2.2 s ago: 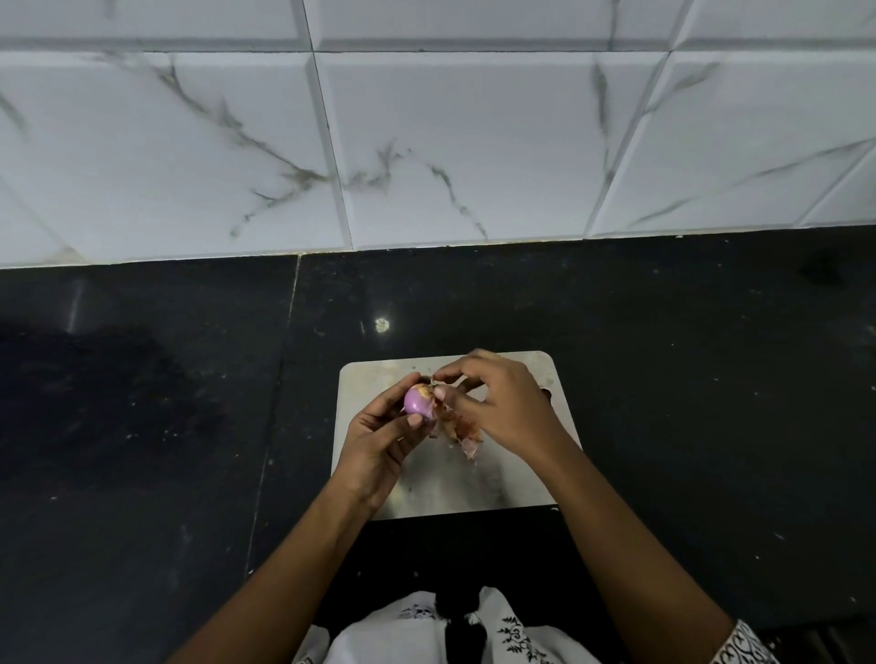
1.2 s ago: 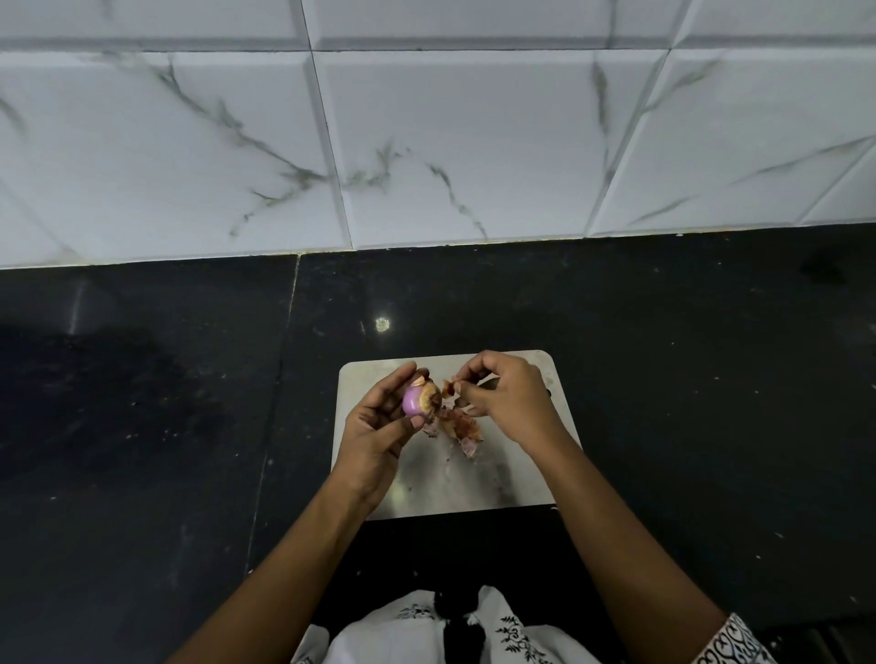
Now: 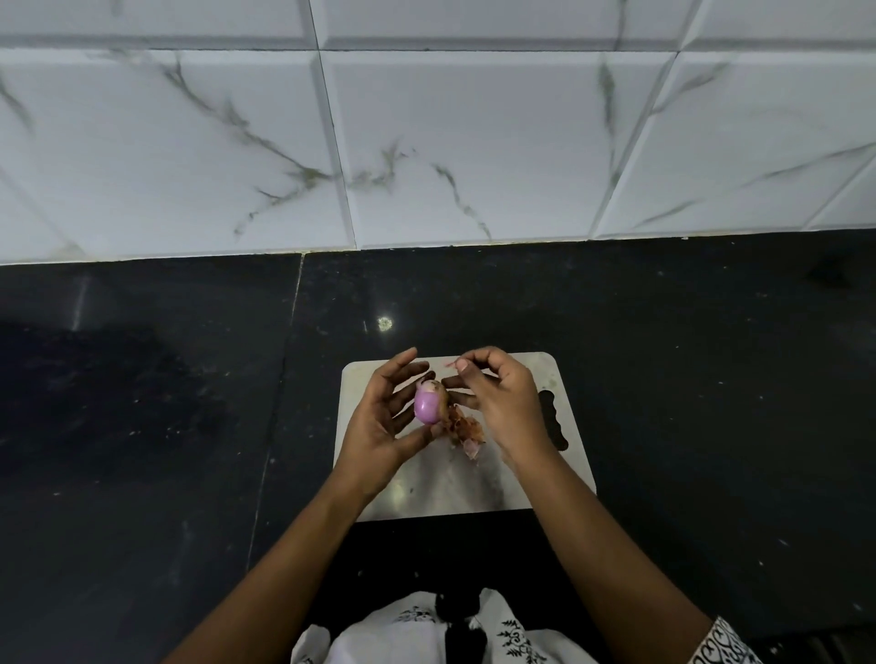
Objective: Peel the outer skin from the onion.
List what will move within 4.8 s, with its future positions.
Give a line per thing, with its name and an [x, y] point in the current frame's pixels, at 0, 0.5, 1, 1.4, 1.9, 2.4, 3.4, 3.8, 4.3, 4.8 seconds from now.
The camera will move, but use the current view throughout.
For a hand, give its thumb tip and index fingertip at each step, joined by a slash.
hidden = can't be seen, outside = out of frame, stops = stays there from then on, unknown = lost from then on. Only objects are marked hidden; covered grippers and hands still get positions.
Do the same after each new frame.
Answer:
left hand: [442, 432]/[418, 355] [434, 430]/[408, 356] [432, 418]/[407, 353] [423, 412]/[424, 378] [425, 416]/[422, 376] [427, 411]/[426, 379] [443, 413]/[425, 363] [436, 412]/[423, 365] [422, 400]/[424, 372] [419, 388]/[441, 378]
right hand: [459, 361]/[455, 362] [472, 402]/[450, 393] [433, 410]/[436, 370] [440, 395]/[436, 372] [435, 410]/[445, 396] [442, 399]/[438, 379] [441, 387]/[441, 368] [467, 369]/[472, 364] [464, 390]/[457, 386] [442, 402]/[440, 385]

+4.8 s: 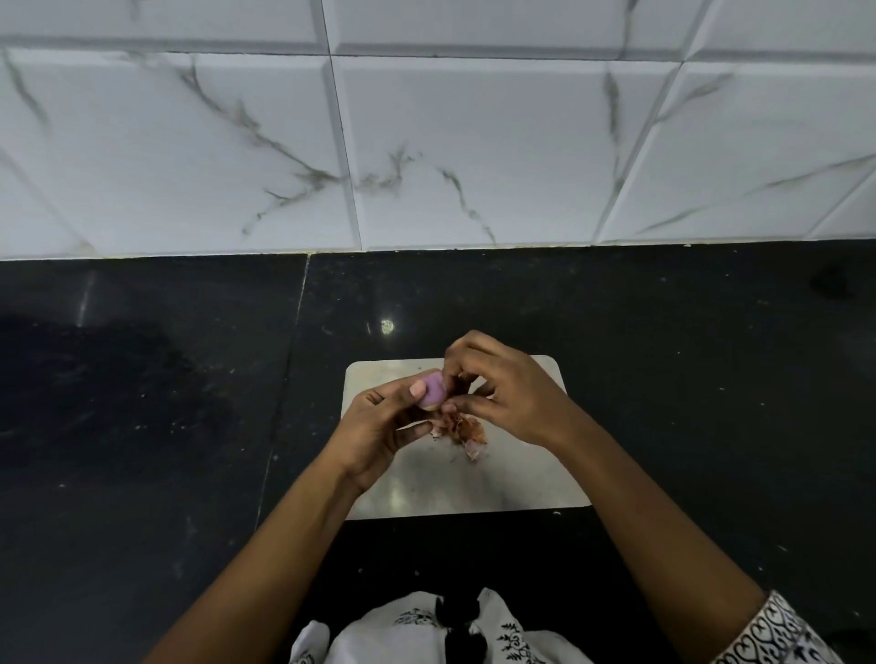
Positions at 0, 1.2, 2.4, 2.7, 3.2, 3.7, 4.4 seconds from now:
small purple onion: [433, 390] [423, 375] [429, 388] [431, 391] [435, 385] [434, 380] [435, 400]
left hand: [423, 386]/[445, 377] [423, 385]/[423, 357] [438, 420]/[428, 359] [434, 411]/[435, 367] [430, 409]/[437, 362] [435, 387]/[427, 351] [428, 399]/[428, 376]
right hand: [445, 401]/[444, 384] [443, 372]/[441, 357] [440, 398]/[427, 367] [441, 400]/[439, 379] [445, 396]/[444, 377] [451, 394]/[451, 366] [448, 397]/[443, 385]

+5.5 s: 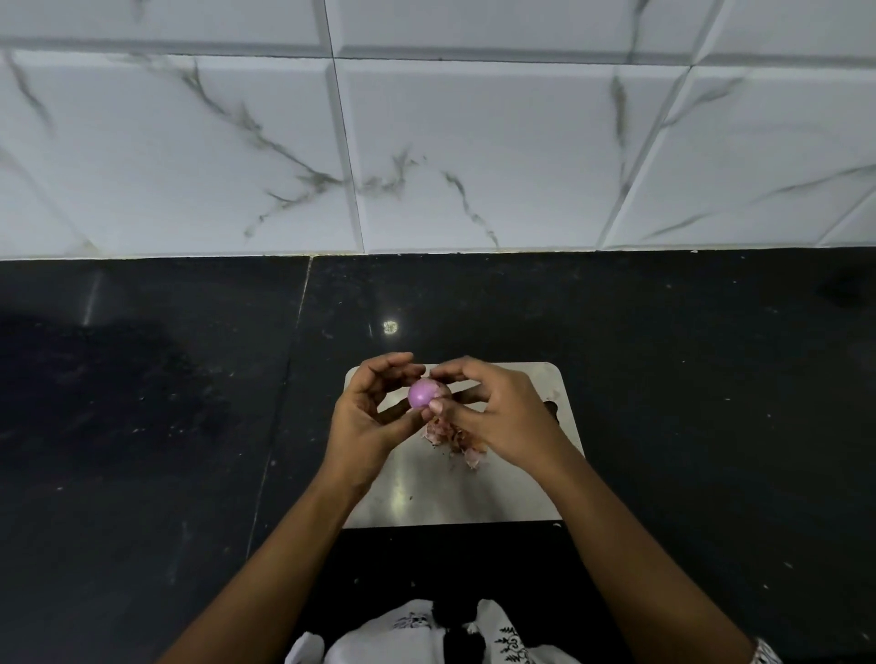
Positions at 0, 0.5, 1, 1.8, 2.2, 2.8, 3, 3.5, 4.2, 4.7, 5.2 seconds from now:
small purple onion: [427, 397] [426, 393] [426, 389] [429, 379] [428, 380] [438, 394] [444, 393] [434, 395] [430, 394] stops
left hand: [432, 414]/[413, 363] [430, 418]/[418, 361] [436, 417]/[422, 366] [442, 409]/[423, 358] [438, 409]/[425, 360] [448, 418]/[438, 364] [444, 420]/[440, 362] [433, 428]/[429, 375] [432, 429]/[427, 375] [429, 409]/[429, 368] [425, 393]/[432, 373]
right hand: [426, 398]/[427, 367] [433, 410]/[430, 375] [437, 374]/[435, 359] [453, 361]/[451, 361] [436, 375]/[432, 355] [442, 387]/[448, 375] [456, 372]/[457, 364] [475, 390]/[462, 381] [471, 371]/[466, 367] [458, 391]/[450, 369] [434, 388]/[437, 377]

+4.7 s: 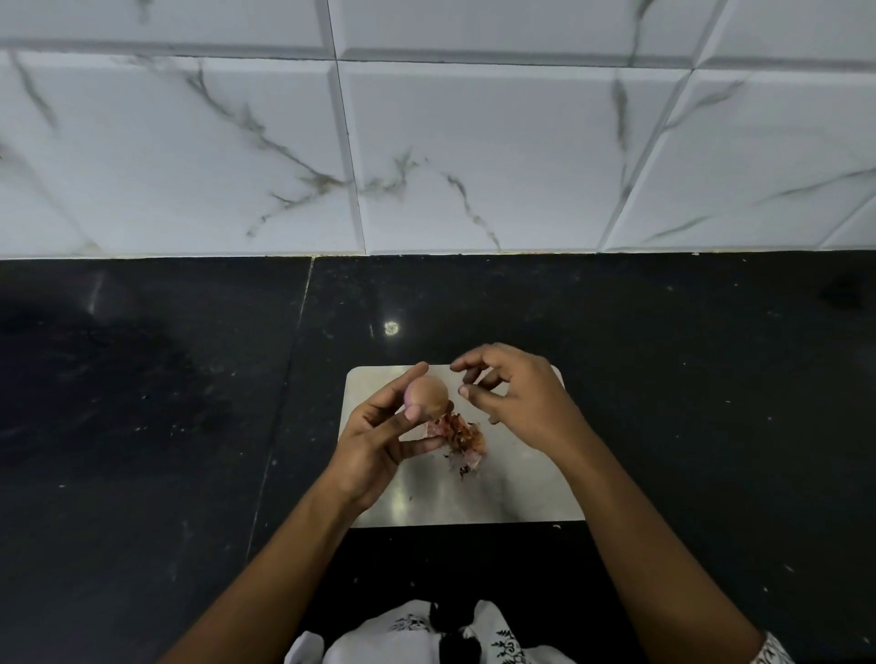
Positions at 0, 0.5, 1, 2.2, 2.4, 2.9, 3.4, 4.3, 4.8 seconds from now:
left hand: [429, 409]/[430, 368] [425, 393]/[432, 374] [419, 397]/[428, 364] [405, 388]/[433, 385] [400, 389]/[438, 392] [398, 372]/[446, 385] [405, 376]/[443, 368] [399, 384]/[434, 384] [414, 393]/[428, 375]
right hand: [459, 392]/[450, 369] [434, 388]/[437, 378] [434, 380]/[444, 371] [460, 386]/[447, 375] [440, 394]/[434, 378] [430, 398]/[436, 382] [433, 386]/[435, 385] [427, 394]/[422, 369] [435, 383]/[432, 374]

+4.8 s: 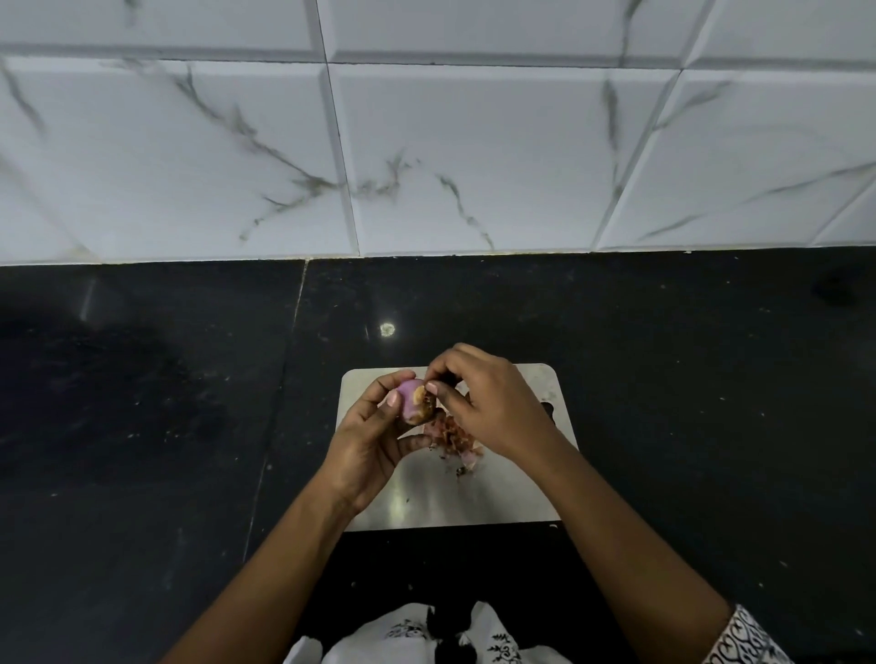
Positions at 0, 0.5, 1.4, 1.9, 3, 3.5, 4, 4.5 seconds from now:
small purple onion: [416, 401] [428, 391] [422, 392] [423, 398] [411, 393] [417, 394] [433, 404] [412, 395]
left hand: [408, 396]/[423, 377] [434, 414]/[415, 382] [427, 414]/[426, 369] [429, 397]/[433, 375] [413, 395]/[418, 369] [423, 391]/[423, 373] [422, 383]/[449, 393] [392, 379]/[425, 390]
right hand: [430, 385]/[426, 376] [445, 358]/[441, 356] [435, 383]/[428, 369] [427, 386]/[437, 380] [423, 395]/[419, 377] [426, 385]/[427, 380] [447, 400]/[448, 396] [471, 411]/[466, 403]

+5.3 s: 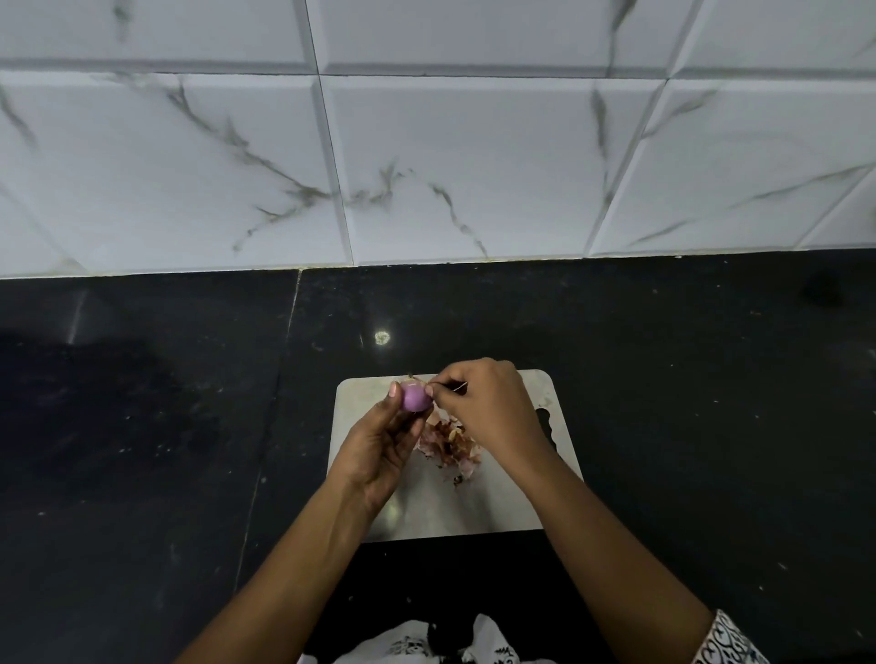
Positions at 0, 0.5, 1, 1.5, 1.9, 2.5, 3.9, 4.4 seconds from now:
small purple onion: [416, 397] [409, 400] [415, 400] [421, 403] [422, 401] [420, 397] [432, 416] [423, 408]
left hand: [398, 385]/[421, 388] [404, 391]/[416, 392] [393, 393]/[422, 391] [406, 400]/[419, 389] [425, 405]/[421, 380] [427, 408]/[420, 380] [420, 406]/[433, 393] [430, 415]/[417, 378]
right hand: [429, 382]/[425, 381] [417, 387]/[431, 382] [455, 390]/[445, 388] [458, 384]/[455, 405] [429, 394]/[426, 377] [429, 388]/[436, 381] [462, 412]/[465, 407] [438, 403]/[432, 390]

